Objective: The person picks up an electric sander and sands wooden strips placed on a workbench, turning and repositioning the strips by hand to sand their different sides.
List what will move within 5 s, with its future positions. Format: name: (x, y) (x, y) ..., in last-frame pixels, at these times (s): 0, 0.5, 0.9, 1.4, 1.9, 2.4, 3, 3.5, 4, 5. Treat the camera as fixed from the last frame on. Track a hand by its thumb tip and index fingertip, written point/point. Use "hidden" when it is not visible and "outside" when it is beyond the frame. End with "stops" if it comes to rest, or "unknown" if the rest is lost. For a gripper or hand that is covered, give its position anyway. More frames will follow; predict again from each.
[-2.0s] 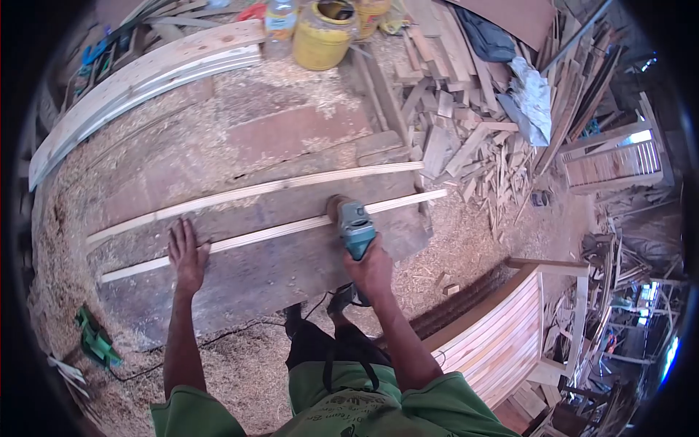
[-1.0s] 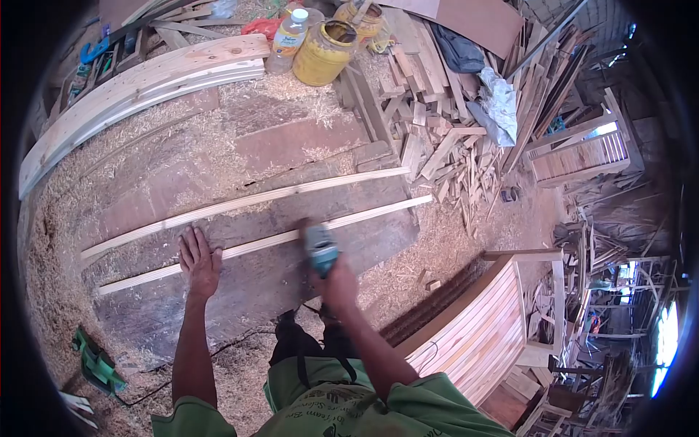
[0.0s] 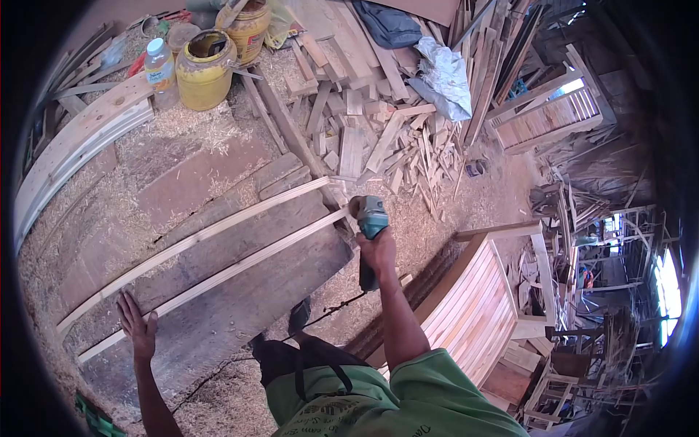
teal electric sander: (371, 222) (382, 274) (375, 315) (335, 322) (231, 322) (300, 286) (378, 242) (328, 269) (269, 288) (274, 290)
long thin wooden strip: (227, 274) (209, 281) (164, 189) (145, 196) stops
long thin wooden strip: (194, 239) (194, 239) (194, 239) (203, 251) (218, 281) (224, 287) (223, 288) (221, 283) stops
left hand: (152, 314)/(126, 294) (164, 322)/(158, 302) (98, 261)/(92, 242) (154, 306)/(150, 290) (181, 312)/(153, 292) (183, 313)/(154, 289) (181, 313)/(154, 288) (182, 313)/(154, 288) (177, 309)/(154, 286) (175, 310)/(153, 287)
right hand: (359, 235)/(379, 231) (372, 285)/(376, 278) (364, 324)/(367, 322) (320, 338)/(337, 326) (239, 343)/(254, 326) (291, 306)/(314, 294) (366, 255)/(386, 252) (317, 288)/(340, 276) (270, 312)/(291, 297) (283, 312)/(299, 293)

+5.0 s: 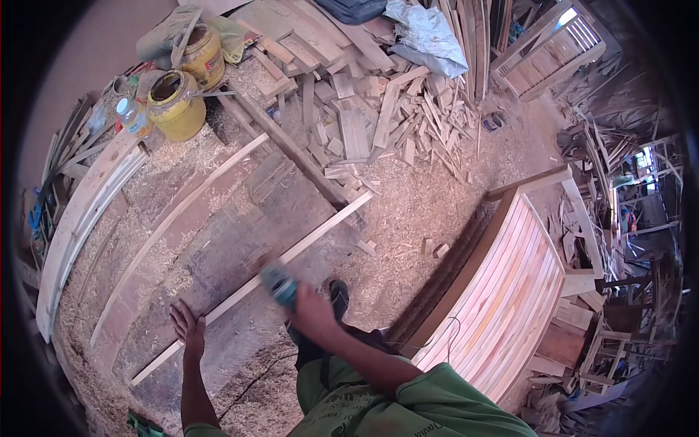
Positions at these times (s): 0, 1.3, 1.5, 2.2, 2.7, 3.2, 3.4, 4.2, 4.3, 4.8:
teal electric sander: (280, 285) (316, 254) (256, 297) (246, 312) (307, 272) (390, 212) (397, 220) (236, 314) (245, 308) (315, 248)
long thin wooden strip: (251, 285) (239, 294) (230, 300) (221, 307) (238, 295) (252, 285) (244, 291) (221, 304) stops
left hand: (201, 319)/(179, 302) (202, 317)/(180, 302) (200, 315)/(179, 302) (186, 316)/(175, 303) (208, 320)/(179, 302) (208, 322)/(181, 302) (208, 328)/(189, 313) (204, 317)/(177, 298) stops
right hand: (292, 305)/(304, 284) (313, 276)/(330, 258) (266, 319)/(276, 298) (253, 331)/(265, 315) (304, 296)/(324, 280) (378, 227)/(397, 222) (386, 234)/(405, 229) (247, 334)/(258, 315) (254, 328)/(265, 311) (305, 274)/(326, 260)

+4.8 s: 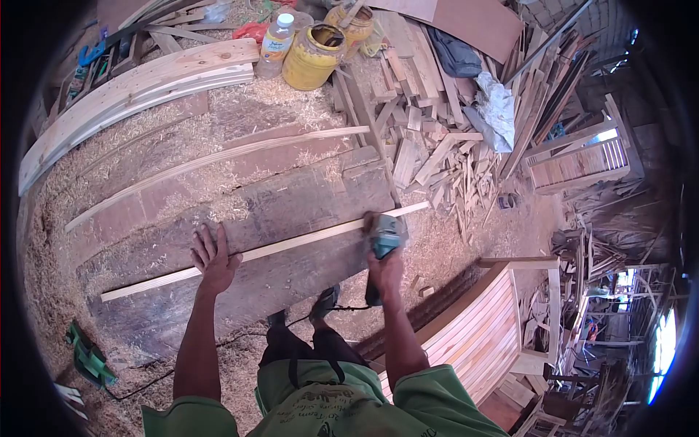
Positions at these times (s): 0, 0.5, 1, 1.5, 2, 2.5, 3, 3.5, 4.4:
teal electric sander: (384, 237) (316, 247) (285, 261) (386, 230) (437, 211) (375, 234) (425, 216) (418, 215) (334, 312)
long thin wooden strip: (264, 250) (260, 250) (268, 249) (286, 243) (302, 239) (301, 238) (299, 236) (295, 236) (273, 251)
right hand: (368, 255)/(387, 251) (309, 270)/(332, 258) (288, 283)/(308, 268) (377, 247)/(397, 242) (427, 221)/(442, 221) (372, 253)/(390, 243) (415, 230)/(431, 228) (410, 228)/(424, 223) (330, 331)/(346, 311)

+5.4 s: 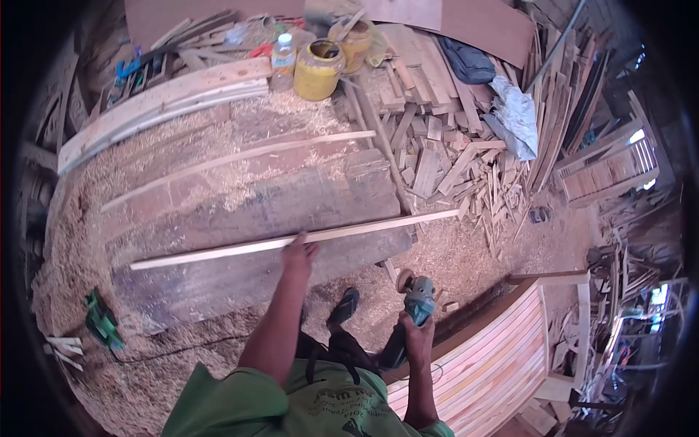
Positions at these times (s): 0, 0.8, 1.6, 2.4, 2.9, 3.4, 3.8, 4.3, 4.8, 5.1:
teal electric sander: (418, 304) (270, 257) (399, 239) (261, 257) (279, 252) (335, 247) (403, 238) (336, 247) (321, 253) (368, 249)
long thin wooden strip: (295, 239) (290, 241) (303, 241) (293, 240) (292, 238) (301, 237) (308, 237) (302, 232) (265, 246) (268, 245)
left hand: (300, 231)/(302, 235) (240, 247)/(213, 223) (237, 249)/(213, 224) (231, 242)/(215, 225) (229, 240)/(216, 224) unknown
right hand: (404, 315)/(409, 311) (273, 279)/(290, 266) (386, 251)/(406, 250) (262, 278)/(281, 262) (277, 274)/(299, 262) (329, 267)/(350, 258) (388, 250)/(408, 250) (329, 265)/(350, 260) (315, 274)/(337, 264) (357, 264)/(378, 260)

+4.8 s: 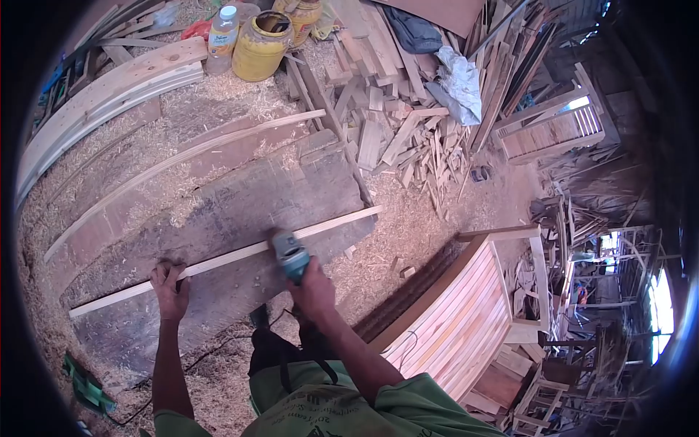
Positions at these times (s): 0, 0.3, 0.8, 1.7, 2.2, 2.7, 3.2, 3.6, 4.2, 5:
teal electric sander: (291, 256) (337, 240) (399, 223) (288, 255) (400, 220) (261, 267) (381, 242) (284, 253) (274, 242) (385, 195)
long thin wooden strip: (226, 259) (229, 257) (249, 252) (235, 255) (251, 249) (243, 250) (222, 256) (214, 245) (213, 247) (245, 234)
left hand: (187, 283)/(182, 268) (192, 282)/(183, 266) (194, 278)/(182, 264) (194, 277)/(182, 263) (194, 276)/(181, 264) (195, 276)/(182, 262) (196, 277)/(184, 262) (183, 255)/(156, 234) (177, 257)/(157, 235) (174, 255)/(158, 234)
right hand: (290, 280)/(310, 264) (330, 259)/(351, 251) (387, 234)/(402, 231) (291, 277)/(309, 259) (387, 232)/(403, 229) (277, 289)/(289, 267) (366, 256)/(384, 255) (280, 277)/(302, 264) (275, 266)/(294, 248) (375, 208)/(393, 206)

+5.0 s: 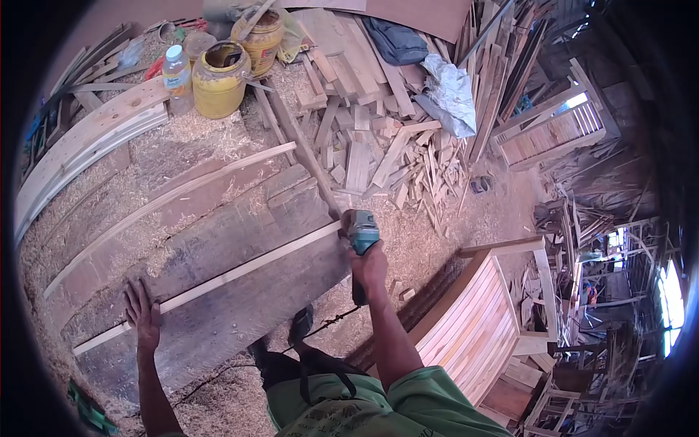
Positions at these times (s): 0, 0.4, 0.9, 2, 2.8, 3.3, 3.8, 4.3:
teal electric sander: (363, 234) (341, 246) (213, 297) (372, 234) (185, 310) (241, 291) (185, 321) (274, 284)
long thin wooden strip: (221, 280) (219, 279) (211, 284) (225, 275) (178, 300) (171, 304) (185, 302) (194, 296)
left hand: (155, 303)/(138, 283) (154, 304)/(138, 283) (154, 304)/(139, 285) (155, 303)/(140, 282) (148, 304)/(128, 284) (120, 340)/(108, 330) (136, 334)/(123, 326) (137, 334)/(124, 326)
right hand: (351, 249)/(372, 245) (333, 268)/(351, 256) (228, 318)/(238, 297) (359, 249)/(377, 243) (197, 331)/(209, 313) (234, 313)/(256, 299) (192, 345)/(203, 323) (268, 306)/(290, 295)

